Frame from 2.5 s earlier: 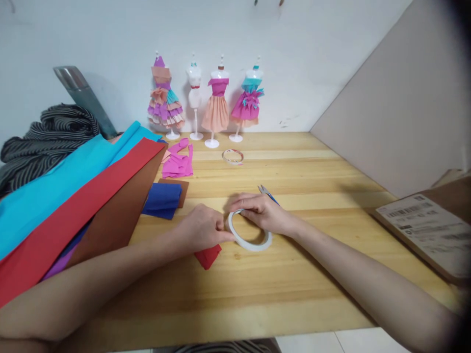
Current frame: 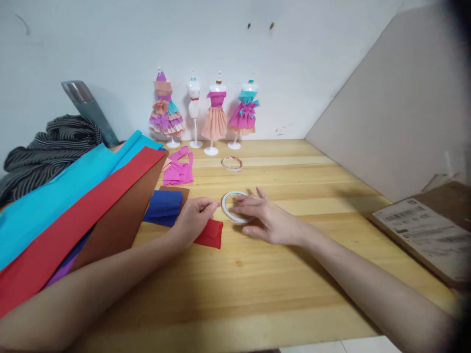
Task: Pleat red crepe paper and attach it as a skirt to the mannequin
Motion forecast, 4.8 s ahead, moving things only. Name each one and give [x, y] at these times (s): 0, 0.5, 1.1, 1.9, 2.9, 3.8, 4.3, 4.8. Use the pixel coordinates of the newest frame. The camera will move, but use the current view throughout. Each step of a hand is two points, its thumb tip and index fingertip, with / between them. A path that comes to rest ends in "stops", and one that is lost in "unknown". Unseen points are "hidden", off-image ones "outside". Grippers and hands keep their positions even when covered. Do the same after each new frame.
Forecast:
small red crepe paper strip: [210, 232] [230, 230] [241, 230] [245, 234] [271, 243] [248, 252] stops
left hand: [219, 204]/[218, 216] [224, 210]/[228, 201] [232, 211]/[223, 222] [241, 230]/[231, 226] [225, 218]/[226, 230] [231, 212]/[242, 235] [223, 202]/[242, 234] [243, 230]/[236, 233]
right hand: [241, 230]/[230, 217] [229, 235]/[239, 236] [251, 227]/[256, 231] [242, 232]/[231, 207] [283, 200]/[260, 211] [263, 226]/[248, 215] [260, 224]/[246, 211] [250, 226]/[234, 206]

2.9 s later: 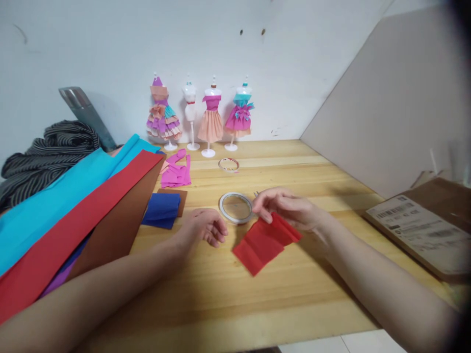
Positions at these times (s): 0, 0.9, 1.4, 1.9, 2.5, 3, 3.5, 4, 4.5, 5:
small red crepe paper strip: [265, 242] [244, 251] [241, 248] [243, 250] [234, 228] [256, 225] [251, 201] [271, 221] [269, 237] [277, 252]
left hand: [222, 219]/[224, 231] [227, 213]/[239, 236] [220, 204]/[240, 235] [239, 230]/[233, 234] [220, 202]/[215, 215] [211, 200]/[202, 210] [196, 190]/[190, 200] [215, 209]/[209, 218] [228, 229]/[223, 238] [225, 214]/[219, 231]
right hand: [277, 200]/[256, 211] [259, 226]/[244, 216] [256, 225]/[242, 212] [246, 227]/[231, 207] [249, 247]/[252, 243] [276, 223]/[277, 226] [296, 207]/[287, 207] [309, 224]/[318, 225] [263, 210]/[246, 198] [267, 256]/[269, 255]

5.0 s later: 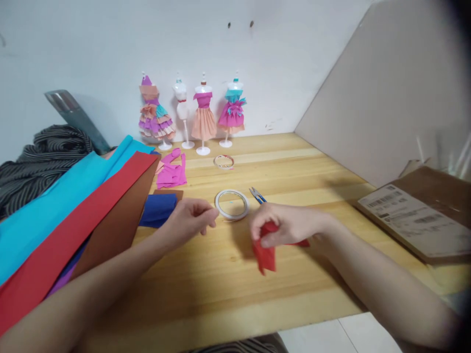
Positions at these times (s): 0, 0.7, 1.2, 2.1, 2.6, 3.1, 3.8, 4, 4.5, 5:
white tape roll: [232, 204] [228, 201] [227, 196] [231, 209] [229, 204] [231, 205] [233, 207] [233, 207] [226, 197] [216, 184]
small red crepe paper strip: [268, 247] [276, 240] [266, 247] [258, 249] [258, 249] [258, 249] [258, 249] [258, 249] [258, 249] [262, 252]
left hand: [218, 213]/[213, 229] [221, 213]/[222, 215] [222, 207]/[221, 210] [230, 214]/[233, 218] [212, 178]/[219, 194] [236, 210]/[234, 210] [230, 218]/[233, 219] [226, 216]/[233, 218] [223, 205]/[224, 211] [211, 193]/[214, 196]
right hand: [260, 252]/[262, 250] [254, 235]/[254, 230] [245, 239]/[243, 235] [241, 202]/[243, 206] [241, 200]/[243, 202] [240, 208]/[237, 206] [235, 213]/[233, 210] [237, 211]/[234, 208] [245, 208]/[238, 196] [240, 255]/[247, 263]

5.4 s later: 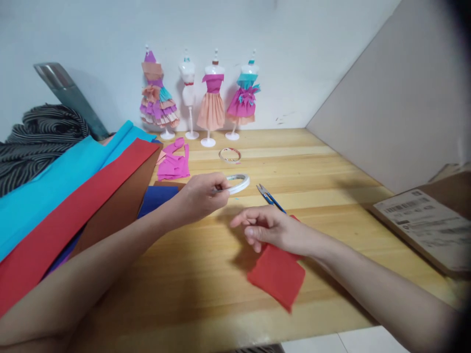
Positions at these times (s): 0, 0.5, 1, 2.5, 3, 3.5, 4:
white tape roll: [232, 185] [231, 185] [226, 177] [210, 168] [210, 167] [208, 166] [212, 165]
small red crepe paper strip: [278, 267] [289, 269] [277, 238] [228, 174] [230, 175] [214, 177] [224, 172]
left hand: [225, 194]/[226, 199] [225, 194]/[225, 199] [222, 186]/[223, 191] [209, 183]/[216, 191] [212, 180]/[222, 188] [204, 183]/[215, 180] [210, 179]/[219, 176]
right hand: [238, 234]/[234, 233] [266, 280]/[281, 295] [247, 209]/[242, 203] [222, 172]/[226, 182] [220, 174]/[232, 176] [213, 199]/[221, 217] [231, 172]/[232, 177]

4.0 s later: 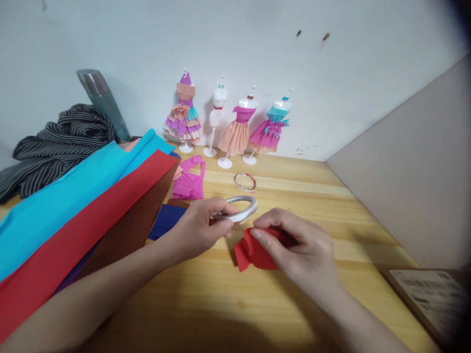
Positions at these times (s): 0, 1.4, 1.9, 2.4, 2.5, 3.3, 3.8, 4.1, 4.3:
white tape roll: [235, 210] [233, 211] [232, 212] [231, 212] [231, 211] [228, 210] [230, 212] [228, 211] [226, 211]
small red crepe paper strip: [259, 249] [240, 248] [257, 251] [254, 248] [253, 248] [247, 244] [249, 244] stops
left hand: [232, 226]/[241, 223] [230, 226]/[239, 232] [232, 225]/[233, 228] [232, 228]/[242, 232] [232, 228]/[243, 232] [232, 228]/[237, 237] [232, 228]/[241, 235] [226, 227]/[233, 234] [224, 226]/[233, 230]
right hand: [256, 226]/[257, 235] [245, 241]/[233, 246] [257, 234]/[254, 248] [252, 226]/[246, 226] [251, 226]/[245, 224] [247, 223]/[238, 217] [245, 224]/[242, 207] [250, 228]/[253, 223] [247, 232]/[248, 233]

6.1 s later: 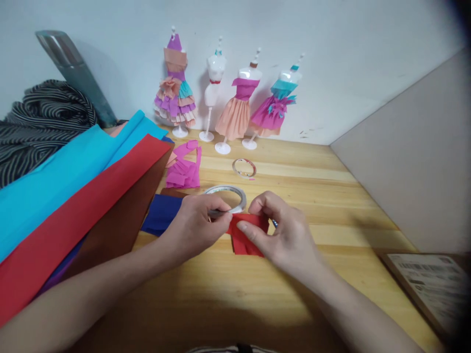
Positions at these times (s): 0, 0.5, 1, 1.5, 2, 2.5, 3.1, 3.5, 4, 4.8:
right hand: [243, 219]/[255, 222] [243, 225]/[244, 237] [243, 222]/[240, 233] [244, 219]/[244, 230] [242, 222]/[241, 236] [241, 221]/[242, 234] [244, 222]/[245, 231] [246, 221]/[242, 235] [246, 222]/[245, 232] [244, 220]/[251, 226]

